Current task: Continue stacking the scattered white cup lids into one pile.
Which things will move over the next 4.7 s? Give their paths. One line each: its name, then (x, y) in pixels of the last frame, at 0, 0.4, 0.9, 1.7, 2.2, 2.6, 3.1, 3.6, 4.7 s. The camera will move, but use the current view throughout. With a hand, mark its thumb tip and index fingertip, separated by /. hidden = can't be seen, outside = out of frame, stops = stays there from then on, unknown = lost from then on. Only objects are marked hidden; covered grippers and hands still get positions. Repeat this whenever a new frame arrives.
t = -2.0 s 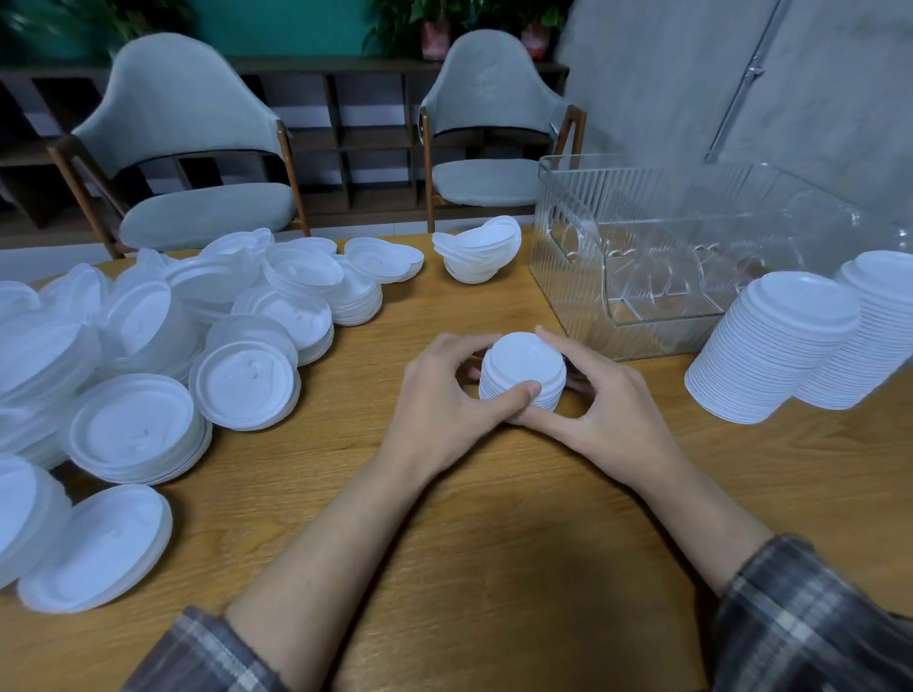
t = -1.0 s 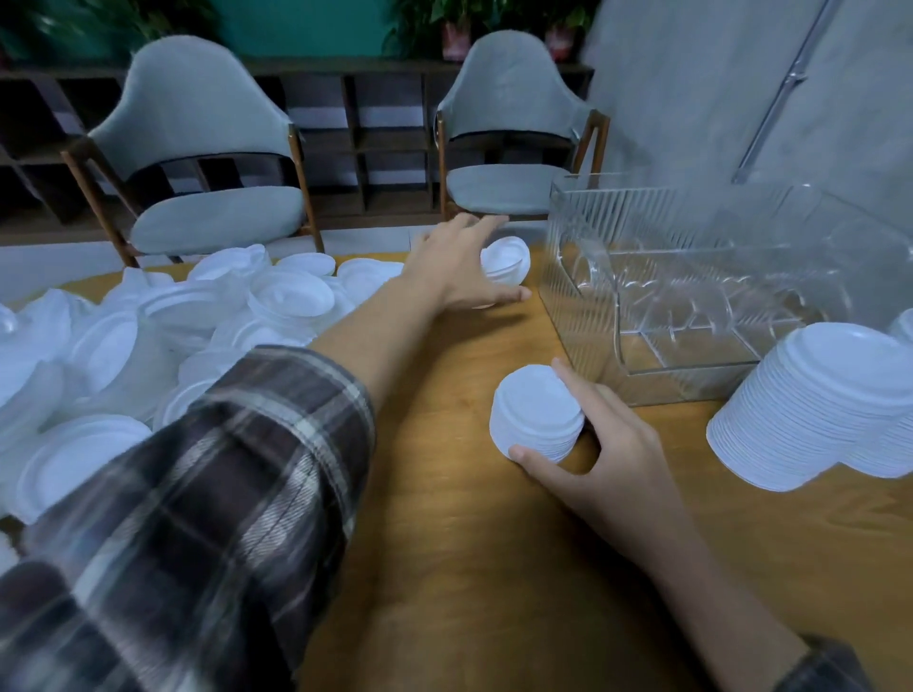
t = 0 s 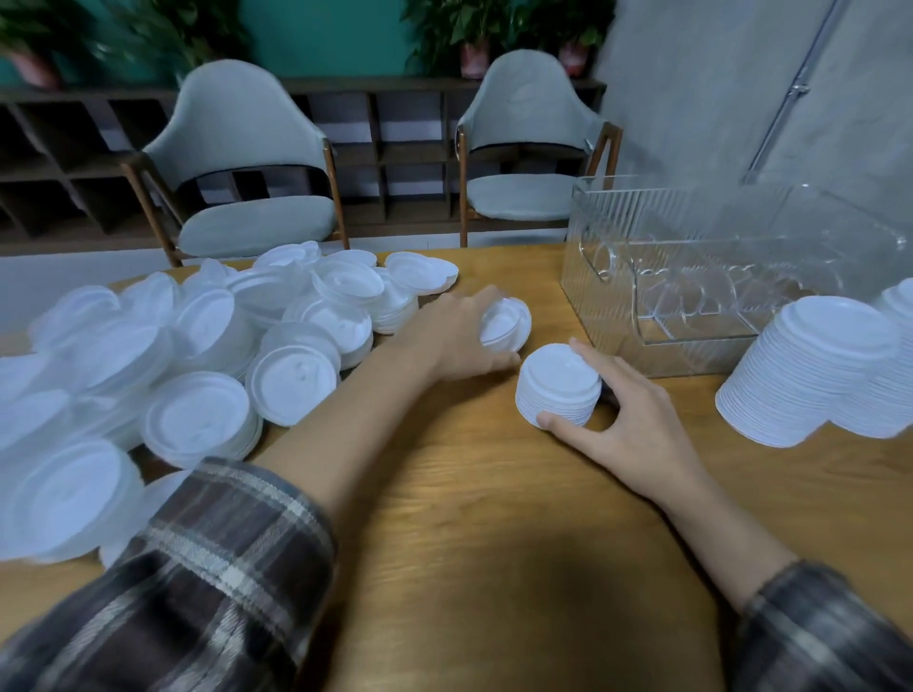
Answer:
short stack of white lids: (558, 385) (556, 388) (556, 407) (542, 402) (542, 403) (541, 405) (511, 417) (493, 433) (494, 421)
loose bunch of white lids: (499, 327) (475, 347) hidden hidden hidden hidden hidden hidden hidden
white cup lid: hidden hidden (518, 378) (544, 386) (542, 387) (546, 388) hidden hidden hidden
white cup lid: hidden hidden (416, 374) (416, 374) (416, 374) (425, 372) (412, 358) (484, 402) (489, 403)
left hand: (520, 357)/(505, 294) (477, 334)/(464, 294) (519, 352)/(488, 337) (571, 411)/(532, 360) (536, 393)/(515, 364) (451, 411)/(435, 388) (410, 372)/(403, 345) (465, 385)/(465, 369) (515, 427)/(476, 383)
right hand: (543, 421)/(569, 342) (539, 423)/(567, 343) (539, 429)/(559, 347) (535, 442)/(556, 340) (532, 437)/(554, 347) (529, 438)/(558, 344) (499, 440)/(534, 356) (485, 457)/(509, 353) (487, 459)/(504, 359)

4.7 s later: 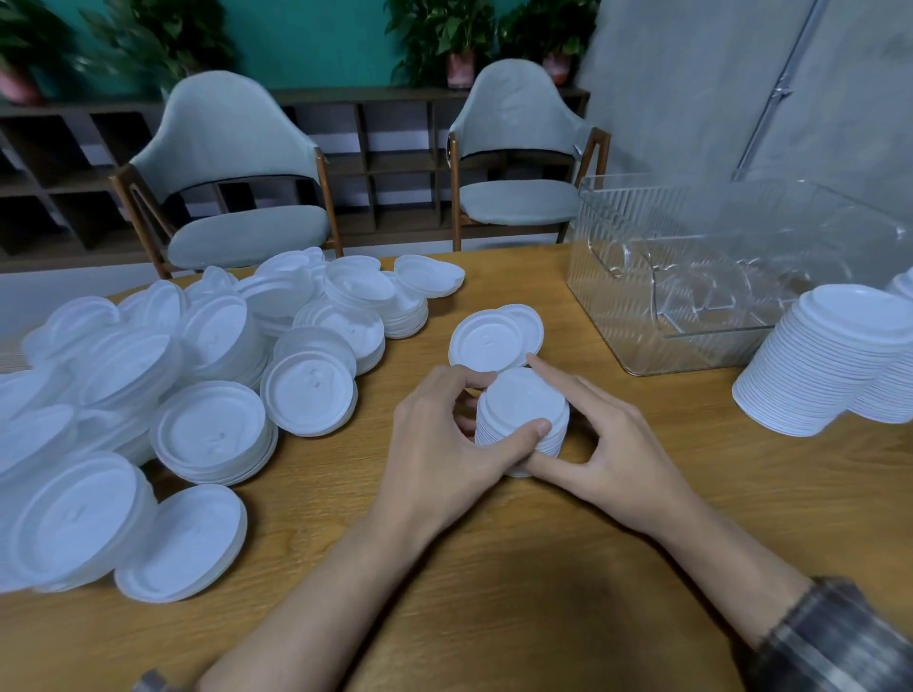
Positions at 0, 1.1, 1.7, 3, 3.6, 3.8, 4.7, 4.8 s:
short stack of white lids: (522, 421) (542, 411) (543, 414) (535, 411) (567, 404) (566, 405) (550, 417) (549, 416)
white cup lid: (522, 401) (545, 392) hidden hidden hidden hidden hidden hidden
white cup lid: (486, 341) (483, 346) (499, 346) (538, 389) (572, 384) (570, 384) hidden hidden
white cup lid: hidden hidden hidden (473, 348) (477, 355) (466, 360) (535, 368) (542, 374)
left hand: (545, 426)/(501, 383) (473, 380)/(480, 364) (465, 356)/(461, 318) (561, 419)/(518, 363) (477, 399)/(485, 378) (465, 388)/(477, 377) (507, 364)/(501, 335) (521, 372)/(514, 353)
right hand: (517, 459)/(527, 358) (531, 440)/(549, 351) (527, 431)/(555, 341) (524, 449)/(539, 351) (548, 432)/(573, 349) (547, 431)/(573, 346) (534, 429)/(567, 333) (532, 432)/(559, 343)

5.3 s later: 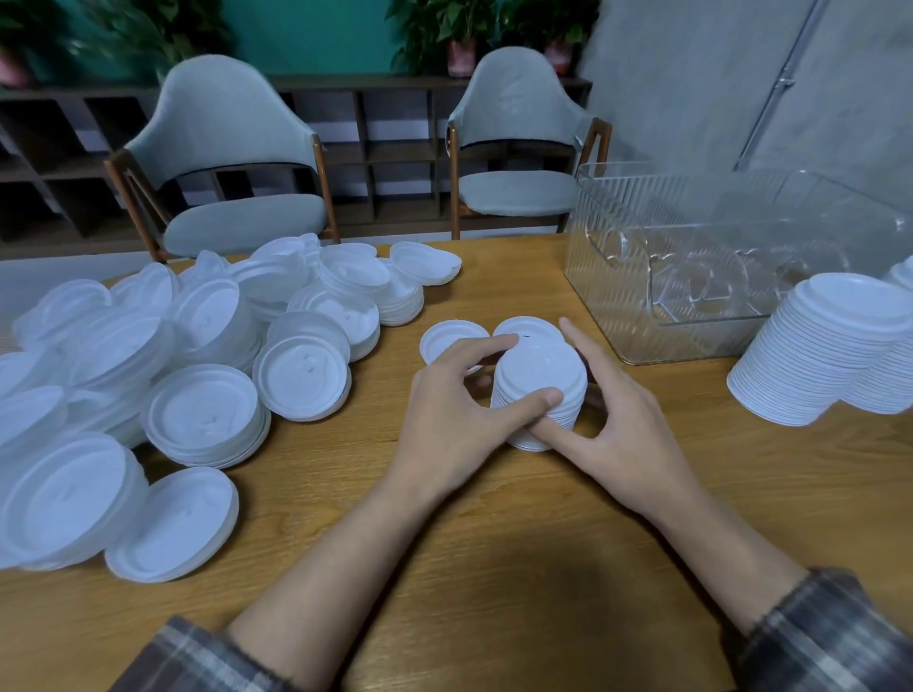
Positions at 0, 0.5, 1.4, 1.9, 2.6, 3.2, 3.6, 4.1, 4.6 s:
short stack of white lids: (539, 395) (535, 396) (546, 397) (545, 397) (540, 391) (548, 392) (610, 390) (607, 387) (581, 391)
white cup lid: (452, 342) (452, 342) (458, 349) (486, 323) (542, 366) (548, 368) (618, 369) hidden hidden
white cup lid: (528, 331) (528, 331) (528, 331) (528, 331) (528, 331) (528, 331) (528, 331) (532, 353) (526, 322)
left hand: (553, 392)/(520, 334) (555, 402)/(515, 347) (458, 386)/(457, 376) (452, 330)/(458, 306) (546, 390)/(520, 346) (529, 369)/(516, 348) (499, 395)/(508, 355) (521, 382)/(502, 368) (492, 326)/(490, 300)
right hand: (526, 419)/(558, 321) (522, 428)/(543, 337) (529, 424)/(551, 337) (531, 416)/(555, 326) (532, 417)/(550, 326) (526, 427)/(548, 337) (589, 420)/(614, 336) (586, 416)/(617, 333) (570, 412)/(589, 330)

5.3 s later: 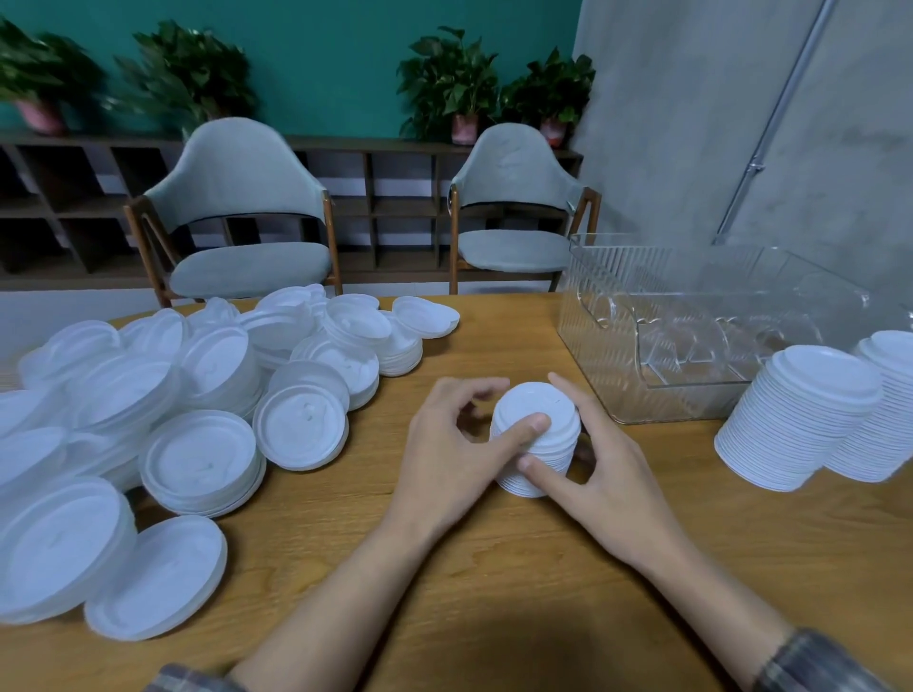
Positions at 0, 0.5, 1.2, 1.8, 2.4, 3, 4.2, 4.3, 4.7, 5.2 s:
short stack of white lids: (534, 439) (522, 446) (513, 454) (466, 448) (478, 442) (474, 449) (468, 442) stops
white cup lid: (535, 414) (527, 424) (516, 437) (444, 437) hidden hidden hidden hidden hidden hidden
white cup lid: (300, 425) (300, 425) (300, 425) (299, 419) (369, 413) (456, 394) (468, 418) (469, 418) (471, 418) hidden
white cup lid: hidden hidden hidden hidden hidden hidden (348, 424) (348, 424) (357, 428) (372, 421)
left hand: (538, 420)/(515, 384) (548, 439)/(515, 382) (511, 459)/(492, 409) (337, 453)/(340, 413) (394, 447)/(392, 418) (430, 383)/(437, 363) (492, 444)/(462, 378) (489, 443)/(457, 371) (373, 475)/(370, 441) (387, 463)/(385, 434)
right hand: (519, 462)/(547, 373) (510, 475)/(537, 381) (497, 488)/(517, 393) (451, 479)/(469, 388) (461, 474)/(478, 387) (456, 468)/(494, 362) (457, 476)/(479, 383) stops

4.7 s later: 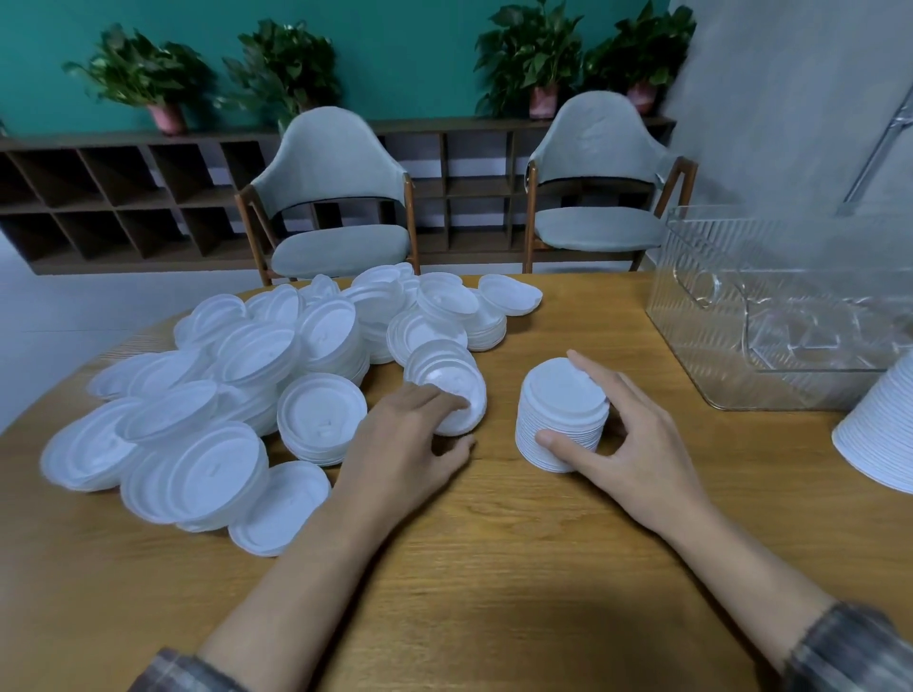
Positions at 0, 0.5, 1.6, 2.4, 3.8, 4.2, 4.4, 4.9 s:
short stack of white lids: (561, 414) (559, 414) (540, 419) (547, 413) (544, 429) (544, 416) stops
white cup lid: (451, 395) (466, 389) (540, 376) (549, 388) hidden hidden hidden hidden
white cup lid: hidden hidden hidden (465, 384) (535, 377) (546, 387) stops
left hand: (464, 439)/(462, 408) (478, 429)/(477, 401) (508, 362)/(523, 354) (545, 393)/(526, 344) (492, 367)/(497, 356) (557, 405)/(535, 361) (559, 406)/(532, 359) (564, 409)/(530, 357)
right hand: (545, 439)/(566, 354) (544, 440)/(565, 353) (525, 443)/(556, 343) (532, 442)/(553, 357) (531, 441)/(562, 339) (535, 440)/(556, 350) stops

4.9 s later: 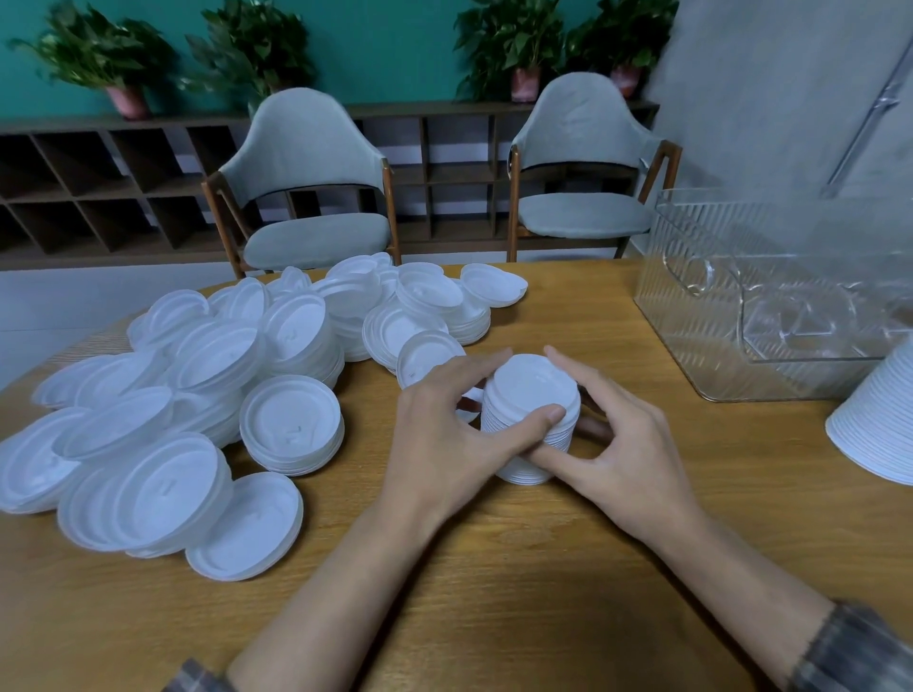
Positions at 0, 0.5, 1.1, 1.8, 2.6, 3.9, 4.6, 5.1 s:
short stack of white lids: (529, 418) (553, 409) (555, 411) (531, 427) (535, 417) (532, 418) (553, 408) (550, 411)
white cup lid: (532, 390) (557, 379) hidden hidden hidden hidden hidden hidden
white cup lid: (465, 402) (457, 397) (471, 370) (538, 384) (539, 386) (535, 390) (557, 378) (556, 381)
white cup lid: (429, 358) (429, 358) (429, 358) (429, 358) (429, 358) (429, 358) (452, 391) (479, 343)
left hand: (552, 409)/(514, 353) (486, 408)/(480, 385) (467, 388)/(473, 354) (508, 370)/(508, 361) (539, 405)/(517, 353) (546, 416)/(513, 348) (456, 422)/(473, 397) (447, 352)/(440, 320)
right hand: (527, 450)/(544, 353) (533, 437)/(556, 348) (537, 434)/(558, 348) (517, 446)/(541, 347) (522, 446)/(548, 345) (517, 448)/(535, 356) (531, 438)/(557, 347) (533, 431)/(559, 343)

